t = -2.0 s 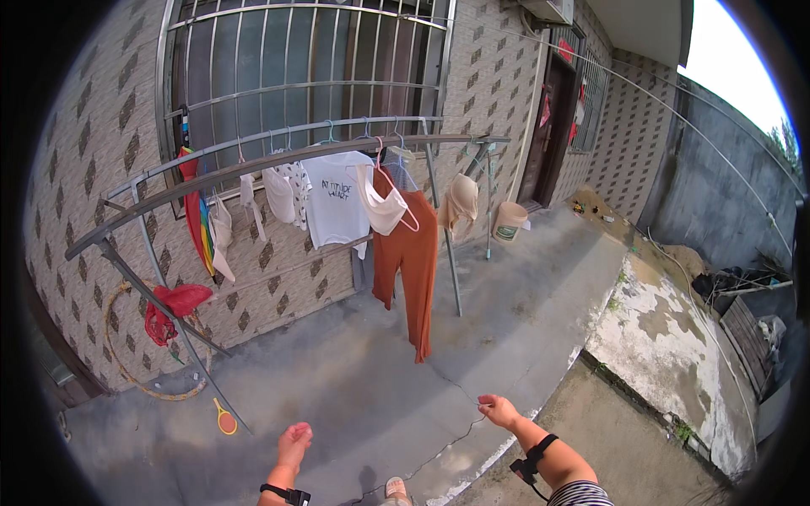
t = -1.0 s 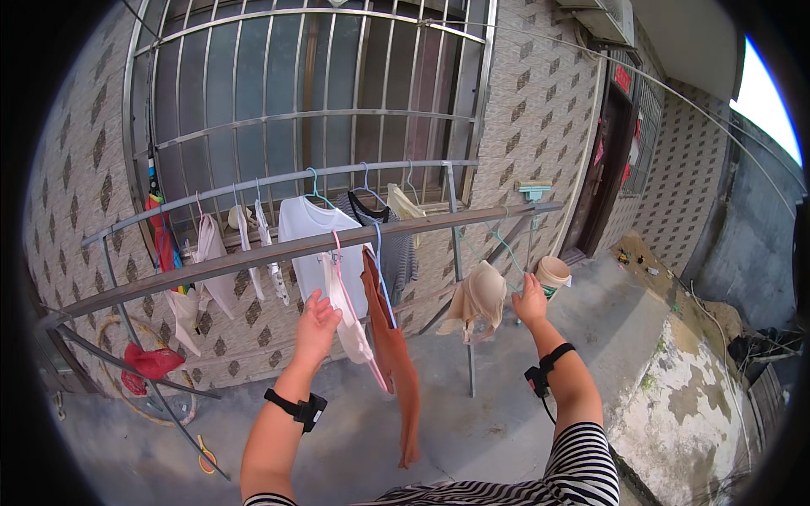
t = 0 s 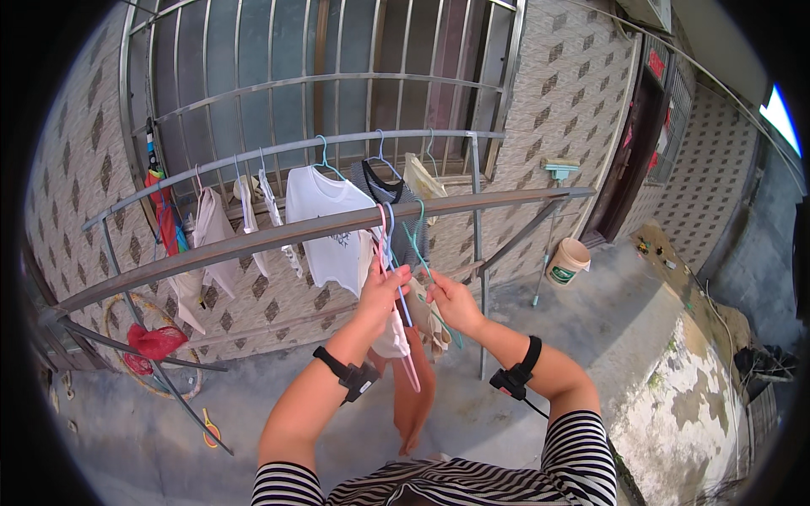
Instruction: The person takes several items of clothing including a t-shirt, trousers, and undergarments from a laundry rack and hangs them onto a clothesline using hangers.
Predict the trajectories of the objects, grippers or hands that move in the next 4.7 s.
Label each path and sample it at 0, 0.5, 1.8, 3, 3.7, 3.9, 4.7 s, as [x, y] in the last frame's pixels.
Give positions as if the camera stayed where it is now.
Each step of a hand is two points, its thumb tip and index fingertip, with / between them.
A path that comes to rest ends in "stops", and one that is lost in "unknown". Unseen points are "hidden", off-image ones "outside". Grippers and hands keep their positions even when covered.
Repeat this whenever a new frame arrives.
rust orange trousers on hanger: [413, 386] [413, 387] [323, 393] [247, 451] [259, 471] [263, 477] [343, 430]
white bra on pink hanger: [390, 331] [387, 331] [282, 377] [227, 471] [240, 491] hidden hidden
beige bra on teal hanger: [434, 326] hidden [328, 435] [288, 451] [298, 474] [297, 475] hidden
white printed t-shirt on hanger: [329, 228] [329, 228] [329, 228] [329, 228] [324, 254] [337, 306] [301, 402]
striped dress on hanger: [402, 221] [402, 221] [402, 221] [379, 230] [343, 223] [349, 278] [315, 319]
cream underwear on hanger: [424, 180] [424, 180] [426, 185] [364, 212] [340, 223] [322, 210] [280, 334]
left hand: [397, 272]/[383, 253] [403, 260]/[404, 246] [282, 413]/[285, 423] [227, 475]/[237, 482] [238, 498]/[250, 501] [235, 489]/[247, 495] [250, 361]/[252, 360]
right hand: [436, 285]/[425, 270] [410, 291]/[406, 269] [450, 204]/[454, 192] [342, 180]/[341, 181] [314, 166]/[309, 170] [306, 231]/[301, 238] [296, 357]/[284, 352]

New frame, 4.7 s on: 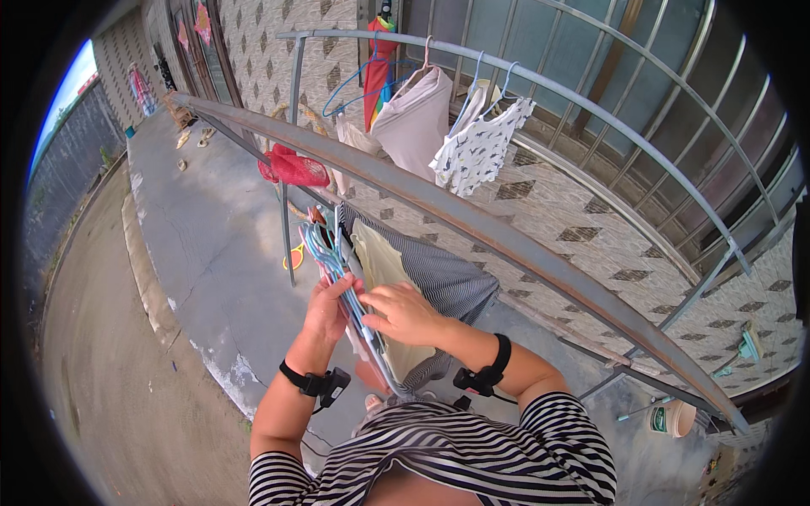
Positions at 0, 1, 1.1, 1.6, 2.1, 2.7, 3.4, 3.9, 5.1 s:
rust orange trousers on hanger: [371, 374] [381, 367] [382, 366] hidden hidden [261, 352] hidden hidden hidden
white printed t-shirt on hanger: [358, 329] [230, 297] [170, 308] [121, 366] hidden hidden hidden hidden outside
striped dress on hanger: [437, 285] [368, 308] [332, 320] [229, 362] [214, 383] [220, 347] [222, 361] [218, 382] [212, 475]
cream underwear on hanger: [386, 272] [292, 316] [235, 335] [165, 358] [143, 345] [140, 343] [144, 347] [142, 369] [166, 505]
white patterned garment on hanger: [481, 149] [481, 149] [481, 149] [505, 124] [432, 159] [352, 121] [369, 107] [308, 210] [140, 341]
white underwear on hanger: [466, 116] [466, 116] [466, 116] [466, 116] [404, 150] hidden hidden hidden hidden
dusty pink briefs on hanger: [415, 120] [415, 120] [415, 120] [415, 120] [415, 120] [376, 96] [326, 69] [253, 192] [118, 383]
pale pink bra on blue hanger: [354, 139] [354, 139] [354, 139] [354, 139] [354, 139] hidden hidden [261, 246] [145, 393]
left hand: [334, 271]/[338, 271] [164, 303]/[179, 288] [111, 327]/[122, 308] [87, 362]/[91, 357] [79, 350]/[83, 362] [79, 348]/[83, 360] [85, 350]/[89, 358] [85, 370]/[89, 362] outside
right hand: [381, 306]/[376, 290] [345, 291]/[339, 261] [304, 313]/[289, 280] [486, 106]/[508, 97] [423, 78]/[420, 81] [364, 57]/[366, 62] [387, 31]/[380, 34] [283, 110]/[279, 115] [105, 374]/[108, 378]

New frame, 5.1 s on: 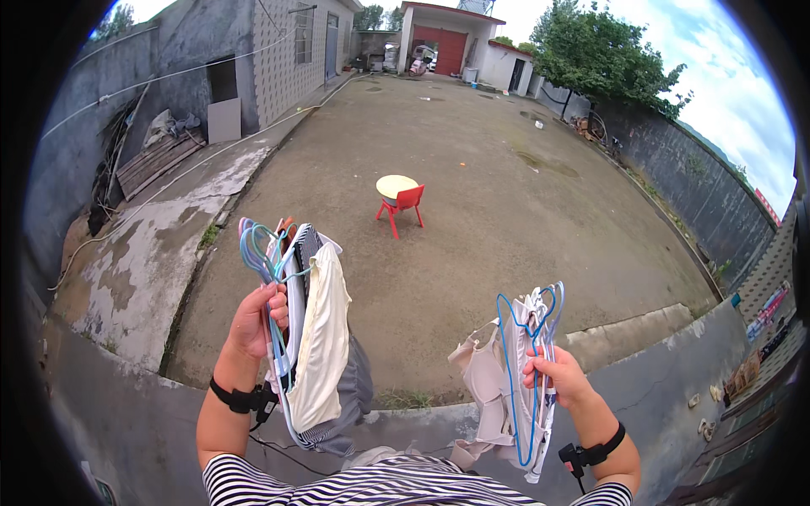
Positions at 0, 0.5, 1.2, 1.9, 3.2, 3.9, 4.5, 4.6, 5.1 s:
rust orange trousers on hanger: hidden [324, 372] hidden hidden hidden hidden [566, 194] [576, 193] hidden
white printed t-shirt on hanger: [294, 310] [229, 291] hidden hidden hidden [498, 163] [565, 160] [574, 162] [612, 179]
striped dress on hanger: [348, 392] [296, 340] [295, 299] [272, 212] hidden [484, 187] [564, 186] [574, 186] [608, 197]
cream underwear on hanger: [321, 335] [257, 305] [250, 266] [245, 205] [370, 163] [499, 174] [566, 172] [576, 174] [613, 189]
white patterned garment on hanger: [542, 417] [472, 272] [388, 154] [319, 69] [423, 171] [549, 213] [614, 208] [622, 209] [649, 215]
dusty pink briefs on hanger: [519, 354] [436, 236] [358, 143] [301, 67] [447, 183] [567, 220] [626, 214] [634, 213] [658, 220]
pale pink bra on blue hanger: [485, 386] [411, 269] [350, 174] [286, 99] [431, 194] [551, 250] [613, 240] [620, 239] [645, 238]
left hand: [266, 283]/[275, 290] [202, 267]/[209, 265] [205, 256]/[207, 254] [216, 198]/[216, 197] [361, 140]/[366, 139] [497, 152]/[501, 155] [564, 150]/[567, 153] [573, 153]/[576, 156] [611, 171]/[613, 174]
right hand: [537, 355]/[531, 350] [447, 208]/[442, 208] [356, 105]/[351, 108] [303, 33]/[297, 35] [449, 167]/[453, 167] [579, 230]/[582, 233] [634, 222]/[636, 226] [642, 223]/[644, 226] [664, 227]/[666, 230]

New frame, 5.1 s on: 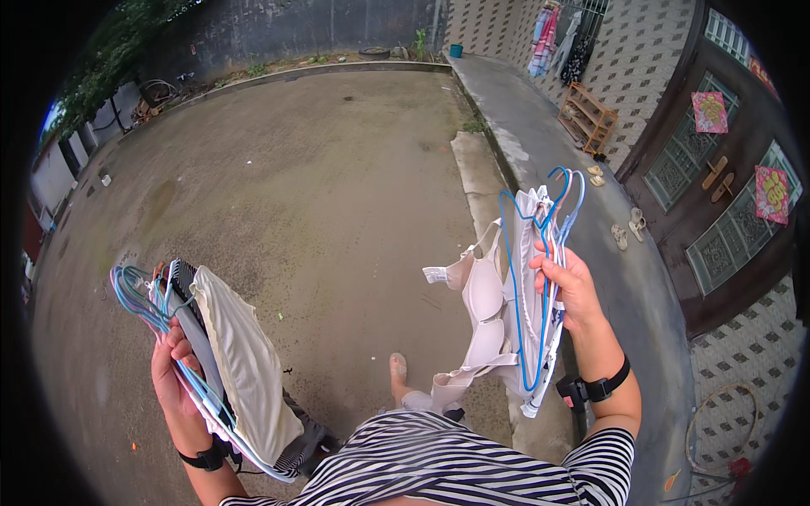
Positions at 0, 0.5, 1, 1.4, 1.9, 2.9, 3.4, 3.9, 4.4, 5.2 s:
white printed t-shirt on hanger: [200, 344] [243, 169] hidden hidden hidden hidden hidden hidden hidden hidden
striped dress on hanger: [304, 443] [302, 227] [329, 123] [334, 79] [350, 61] [359, 38] [362, 32] hidden hidden hidden
cream underwear on hanger: [247, 367] [268, 186] [314, 101] [319, 71] [342, 52] [355, 32] [354, 28] [358, 22] stops
white patterned garment on hanger: [542, 373] [455, 182] [443, 98] [423, 66] [419, 45] [414, 8] outside outside outside outside
dusty pink briefs on hanger: [526, 285] [454, 163] [444, 101] [426, 68] [425, 45] [405, 2] outside outside outside outside
pale pink bra on blue hanger: [482, 314] [438, 202] [428, 133] [423, 101] [415, 66] [402, 16] outside [395, 1] outside [405, 2]
left hand: [165, 335]/[175, 320] [221, 161]/[232, 156] [286, 85]/[289, 84] [303, 59]/[303, 59] [329, 42]/[329, 44] [348, 25]/[348, 26] [347, 23]/[347, 24] [352, 19]/[353, 20] stops
right hand: [548, 261]/[541, 247] [451, 122]/[450, 120] [435, 70]/[434, 71] [421, 44]/[421, 44] [420, 26]/[421, 27] outside outside outside outside outside

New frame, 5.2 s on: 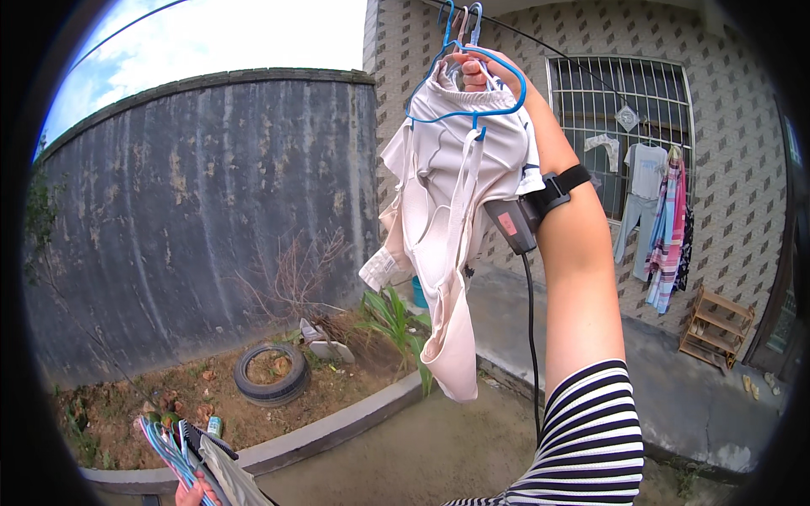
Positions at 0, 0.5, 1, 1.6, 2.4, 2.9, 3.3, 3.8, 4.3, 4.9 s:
rust orange trousers on hanger: hidden hidden hidden outside outside hidden [88, 391] [103, 400] [102, 371] hidden
white bra on pink hanger: hidden hidden hidden outside outside hidden [82, 200] [85, 299] [78, 262] [46, 240]
white printed t-shirt on hanger: hidden hidden hidden outside outside outside [60, 337] [101, 398] hidden hidden
striped dress on hanger: hidden hidden hidden outside outside [244, 495] [141, 345] [169, 375] [365, 492] [431, 365]
cream underwear on hanger: [230, 474] [248, 479] [312, 500] outside [238, 495] [105, 370] [137, 182] [136, 323] hidden hidden
white patterned garment on hanger: [530, 158] [572, 166] [597, 172] [663, 211] stops
white underwear on hanger: hidden [569, 155] [654, 292] stops
dusty pink briefs on hanger: [471, 145] [559, 223] stops
pale pink bra on blue hanger: [439, 259] [466, 311] stops
left hand: [199, 490]/[202, 479] [218, 498]/[213, 479] outside/[270, 504] outside outside/[239, 497] unknown
right hand: [467, 46]/[452, 56] [541, 83]/[524, 90] [599, 105]/[593, 113] outside outside unknown

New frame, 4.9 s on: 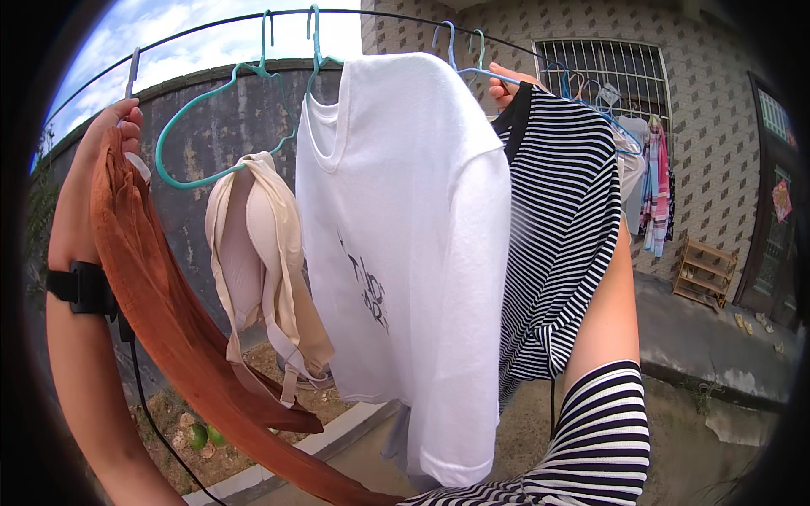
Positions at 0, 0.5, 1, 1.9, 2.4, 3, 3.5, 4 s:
rust orange trousers on hanger: [171, 316] [89, 394] hidden hidden hidden hidden hidden hidden
white bra on pink hanger: [137, 167] [46, 249] hidden hidden hidden hidden hidden hidden
beige bra on teal hanger: [259, 259] [259, 259] [271, 312] [86, 341] [78, 349] hidden hidden hidden
striped dress on hanger: [557, 240] [605, 344] stops
right hand: [492, 67]/[494, 83] [534, 76]/[528, 97] [319, 108]/[388, 112] [81, 102]/[107, 101] [84, 103]/[109, 103] outside [725, 481]/[724, 468] [758, 312]/[750, 317]

